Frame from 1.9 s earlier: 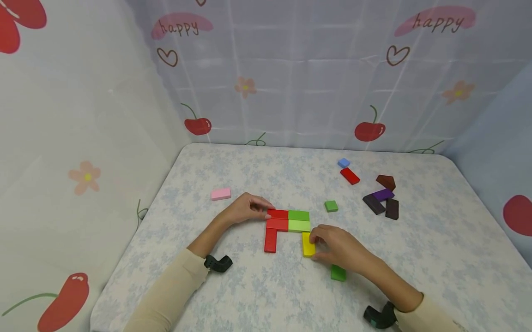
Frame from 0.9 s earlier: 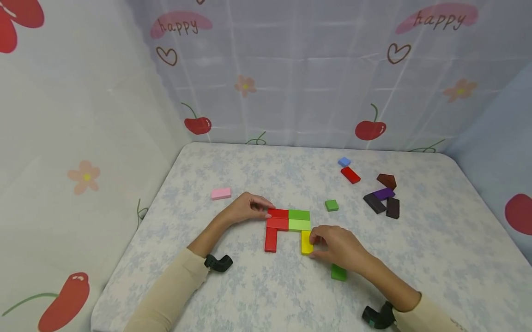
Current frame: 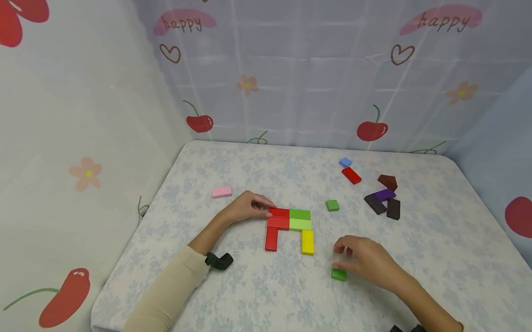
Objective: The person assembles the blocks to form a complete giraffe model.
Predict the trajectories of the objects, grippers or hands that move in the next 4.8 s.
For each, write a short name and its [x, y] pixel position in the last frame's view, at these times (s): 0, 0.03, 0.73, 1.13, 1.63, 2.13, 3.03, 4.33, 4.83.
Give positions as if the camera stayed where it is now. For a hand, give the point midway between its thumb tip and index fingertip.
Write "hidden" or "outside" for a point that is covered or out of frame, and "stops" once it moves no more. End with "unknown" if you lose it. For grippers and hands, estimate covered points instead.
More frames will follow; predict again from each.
green square block: [339, 273] [339, 273] [330, 268] [320, 265] [319, 264] [315, 263] [309, 260] stops
right hand: [335, 262] [336, 264] [333, 274] [323, 271] [324, 269] [320, 268] [316, 265] [324, 237] [338, 205]

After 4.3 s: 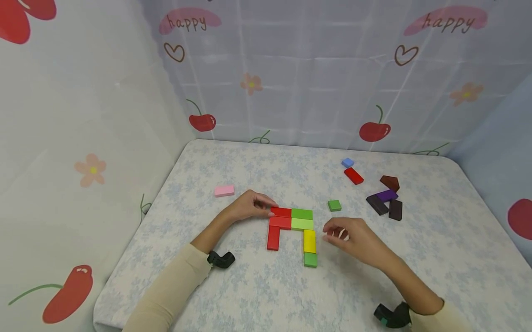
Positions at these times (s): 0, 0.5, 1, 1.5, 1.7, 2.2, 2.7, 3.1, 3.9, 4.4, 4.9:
green square block: [334, 206] [334, 206] [335, 205] [333, 206] [331, 204] [324, 205] [311, 214] [298, 225] [281, 254] [280, 256] [276, 256]
right hand: [326, 237] [340, 205] [338, 207] [336, 206] [334, 204] [326, 207] [315, 217] [302, 231] [284, 260] [284, 261] [280, 262]

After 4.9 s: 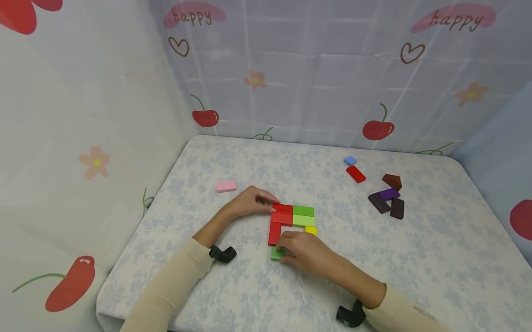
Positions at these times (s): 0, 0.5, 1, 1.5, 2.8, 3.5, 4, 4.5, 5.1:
right hand: [281, 258] [281, 258] [277, 257] [278, 256] [308, 217] [327, 201] [355, 188] [377, 190] [379, 204]

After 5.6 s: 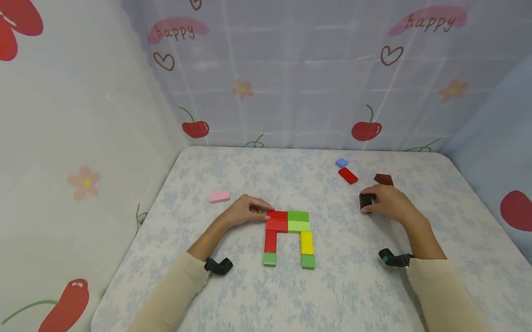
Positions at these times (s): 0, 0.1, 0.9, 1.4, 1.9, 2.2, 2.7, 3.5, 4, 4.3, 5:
dark brown rectangular block: [367, 202] [363, 202] [343, 204] [323, 212] [316, 216] stops
purple rectangular block: [381, 193] [381, 193] [381, 193] [381, 193] [381, 193] [381, 193] [381, 193] [381, 193] [383, 193] [379, 191] [362, 191]
right hand: [364, 203] [361, 203] [346, 208] [326, 216] [319, 221] [318, 221] [318, 222] [382, 189] [383, 195] [380, 193] [363, 193]

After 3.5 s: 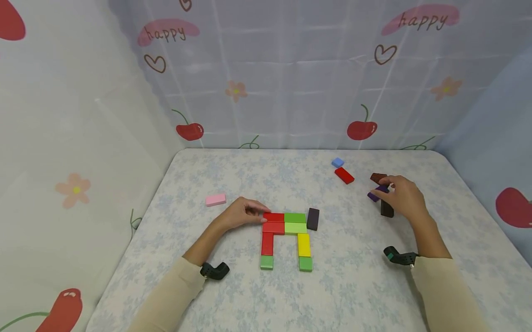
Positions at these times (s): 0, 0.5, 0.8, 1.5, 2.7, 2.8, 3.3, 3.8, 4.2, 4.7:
purple rectangular block: [378, 193] [379, 193] [375, 191] [358, 191] [326, 199] [325, 199] [322, 198] [316, 200] stops
right hand: [378, 189] [379, 195] [377, 193] [359, 193] [330, 194] [331, 193] [325, 195] [321, 197] stops

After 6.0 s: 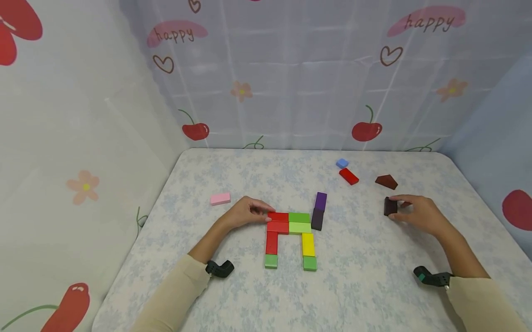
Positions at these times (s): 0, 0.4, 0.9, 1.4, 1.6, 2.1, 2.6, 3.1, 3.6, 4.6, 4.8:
dark brown rectangular block: [391, 207] [373, 200] [348, 192] [333, 183] [331, 183] [328, 183] [324, 185] stops
right hand: [392, 208] [375, 202] [351, 193] [334, 184] [331, 184] [331, 180] [325, 182] [324, 183] [337, 174] [349, 181] [346, 180]

